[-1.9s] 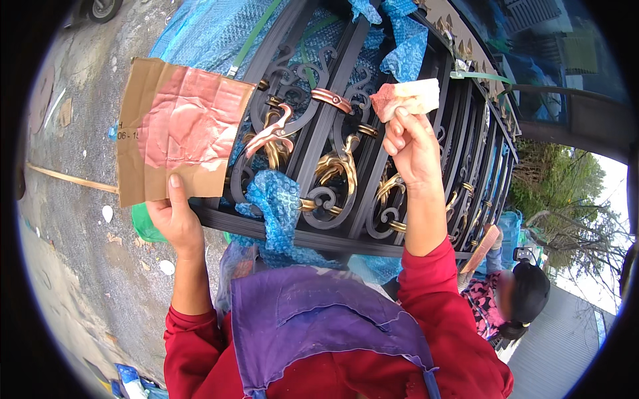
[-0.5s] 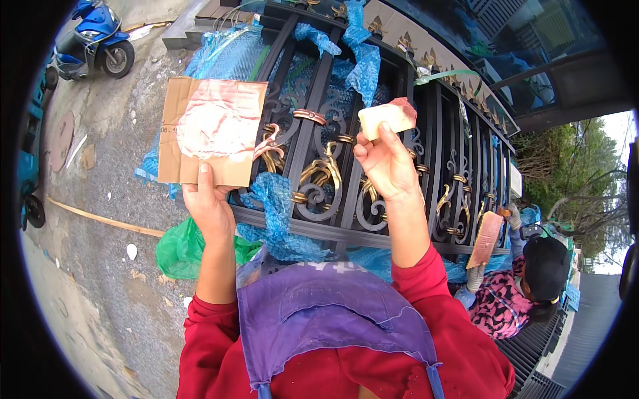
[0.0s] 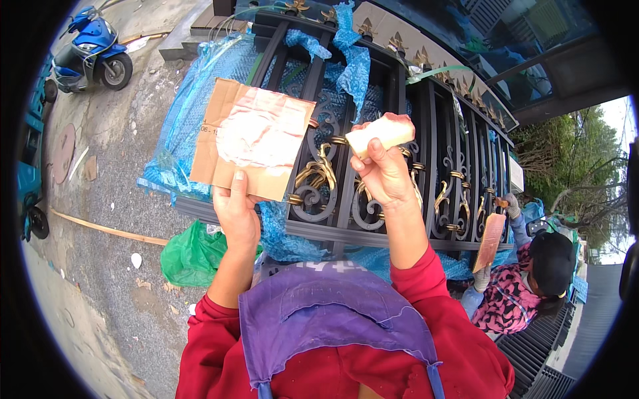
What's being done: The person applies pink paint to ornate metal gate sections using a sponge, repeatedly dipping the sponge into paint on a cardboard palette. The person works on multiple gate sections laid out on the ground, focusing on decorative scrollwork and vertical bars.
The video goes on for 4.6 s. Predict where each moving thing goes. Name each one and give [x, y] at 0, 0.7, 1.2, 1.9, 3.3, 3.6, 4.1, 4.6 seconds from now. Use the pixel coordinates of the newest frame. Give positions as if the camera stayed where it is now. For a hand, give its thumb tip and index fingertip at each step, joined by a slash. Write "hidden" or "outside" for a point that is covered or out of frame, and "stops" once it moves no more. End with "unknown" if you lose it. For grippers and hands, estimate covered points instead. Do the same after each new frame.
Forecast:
cardboard palette with pink paint: [253, 139] [270, 139] [276, 135] [282, 136] [208, 159] [208, 160] [206, 163] [207, 157]
paint-stained yellow sponge: [380, 134] [384, 127] [376, 127] [341, 133] [323, 99] [329, 103] [339, 123] [324, 111]
left hand: [238, 173]/[233, 156] [255, 171]/[252, 156] [272, 174]/[273, 161] [281, 174]/[283, 166] [202, 190]/[200, 185] stops
right hand: [374, 139]/[366, 122] [375, 144]/[366, 127] [361, 143]/[363, 124] [332, 146]/[337, 128] [323, 111]/[317, 99] [327, 113]/[323, 103] [337, 128]/[331, 116] [323, 115]/[315, 108]

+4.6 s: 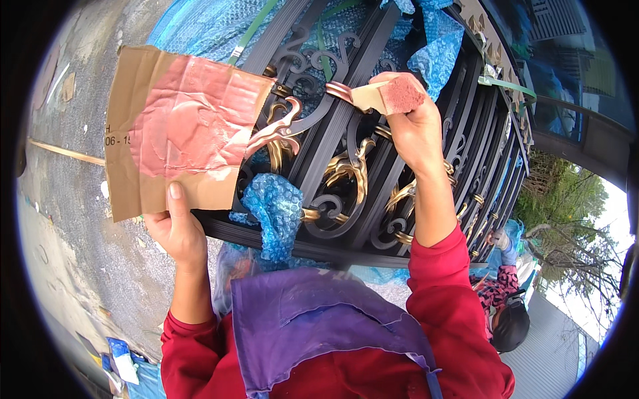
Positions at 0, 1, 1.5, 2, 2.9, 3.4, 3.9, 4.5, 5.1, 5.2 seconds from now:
cardboard palette with pink paint: [183, 133] [174, 132] [178, 129] [178, 130] [181, 127] [181, 128] [183, 127] [173, 125] [156, 133] [155, 133]
paint-stained yellow sponge: [387, 96] [313, 92] [372, 47] [275, 110] [392, 70] [356, 73] [380, 60] [370, 105] [284, 157] [272, 169]
left hand: [171, 187]/[170, 180] [164, 191]/[157, 171] [165, 185]/[162, 171] [181, 183]/[175, 165] [178, 185]/[175, 173] [174, 184]/[175, 174] [177, 186]/[176, 176] [169, 178]/[163, 158] [159, 180]/[154, 153] [159, 179]/[154, 153]
right hand: [383, 100]/[376, 86] [342, 76]/[326, 72] [370, 66]/[361, 45] [271, 126]/[255, 95] [384, 83]/[383, 66] [368, 81]/[356, 63] [373, 77]/[366, 57] [353, 122]/[357, 97] [285, 157]/[270, 142] [280, 161]/[262, 151]

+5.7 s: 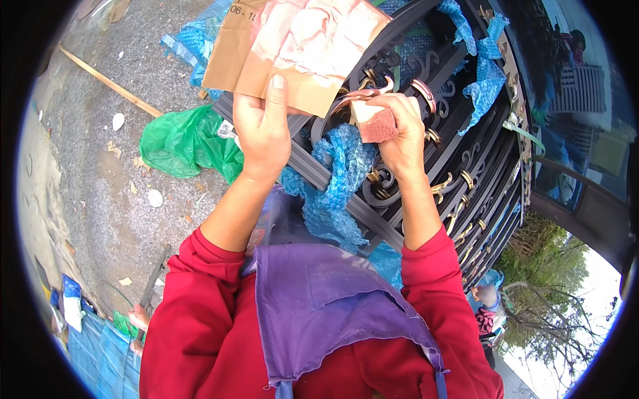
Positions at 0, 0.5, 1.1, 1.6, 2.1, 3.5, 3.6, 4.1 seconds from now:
cardboard palette with pink paint: [294, 42] [289, 39] [275, 33] [280, 29] [283, 29] [360, 84] [325, 69] [323, 73]
paint-stained yellow sponge: [372, 121] [376, 92] [377, 67] [375, 80] [409, 72] [482, 176] [459, 168] [415, 154]
left hand: [276, 79]/[272, 60] [271, 76]/[270, 58] [259, 76]/[259, 60] [259, 75]/[261, 63] [260, 76]/[261, 68] [329, 122]/[328, 105] [299, 105]/[298, 88] [297, 105]/[291, 87]
right hand: [367, 122]/[368, 104] [376, 102]/[379, 86] [373, 89]/[375, 71] [382, 91]/[387, 71] [410, 86]/[413, 67] [457, 181]/[466, 167] [450, 175]/[457, 162] [420, 156]/[420, 143]

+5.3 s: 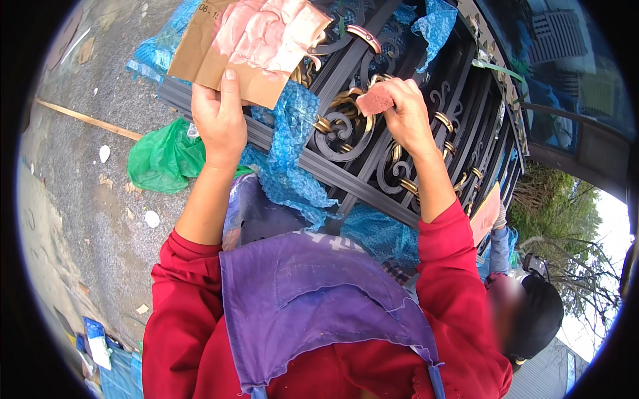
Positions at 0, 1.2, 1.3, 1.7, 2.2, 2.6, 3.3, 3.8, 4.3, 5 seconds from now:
cardboard palette with pink paint: [248, 40] [249, 42] [250, 41] [250, 40] [310, 62] [349, 87] [252, 49] [254, 53] stops
paint-stained yellow sponge: [374, 101] [380, 114] [391, 108] [379, 122] [425, 98] [395, 102] [416, 96] [400, 82] [403, 72] [389, 68]
left hand: [229, 73]/[225, 59] [229, 70]/[225, 55] [228, 71]/[224, 54] [227, 69]/[224, 55] [281, 91]/[279, 69] [328, 120]/[323, 96] [230, 83]/[225, 69] [232, 88]/[226, 74] stops
right hand: [389, 101]/[380, 87] [397, 116]/[383, 108] [397, 116]/[384, 108] [394, 119]/[382, 110] [404, 110]/[413, 94] [380, 117]/[396, 92] [412, 102]/[413, 87] [395, 92]/[396, 78] [398, 81]/[403, 66] [392, 80]/[396, 66]

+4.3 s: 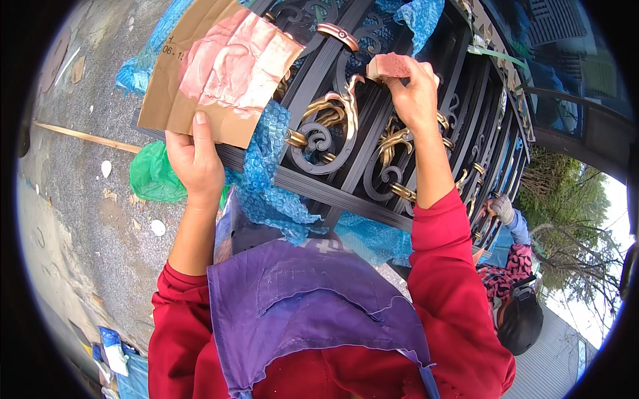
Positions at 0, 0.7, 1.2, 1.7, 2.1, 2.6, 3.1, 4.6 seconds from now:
paint-stained yellow sponge: [387, 68] [371, 66] [371, 68] [381, 96] [374, 113] [376, 118] [365, 130] [312, 68]
left hand: [199, 116]/[193, 101] [199, 117]/[195, 101] [202, 115]/[197, 99] [201, 112]/[198, 98] [203, 113]/[196, 95] [203, 113]/[196, 95] [202, 113]/[197, 96] [206, 109]/[201, 90]
right hand: [382, 79]/[386, 62] [375, 78]/[379, 62] [372, 84]/[374, 67] [382, 103]/[375, 89] [378, 113]/[371, 102] [375, 120]/[369, 108] [369, 123]/[364, 110] [298, 89]/[309, 62]

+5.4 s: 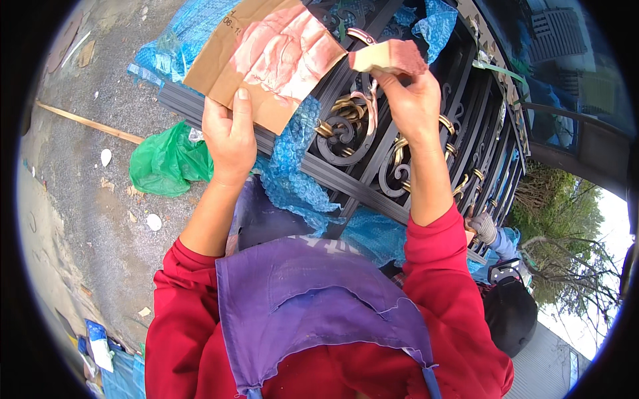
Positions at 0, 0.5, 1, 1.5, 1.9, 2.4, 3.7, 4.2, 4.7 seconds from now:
paint-stained yellow sponge: [387, 58] [389, 108] [401, 97] [404, 78] [402, 79] [403, 90] [397, 127] [392, 127] [399, 119]
right hand: [373, 74]/[380, 54] [391, 115]/[388, 99] [398, 104]/[392, 89] [397, 88]/[400, 72] [394, 90]/[399, 75] [398, 100]/[398, 88] [394, 126]/[391, 114] [389, 128]/[387, 116] [391, 125]/[390, 110]

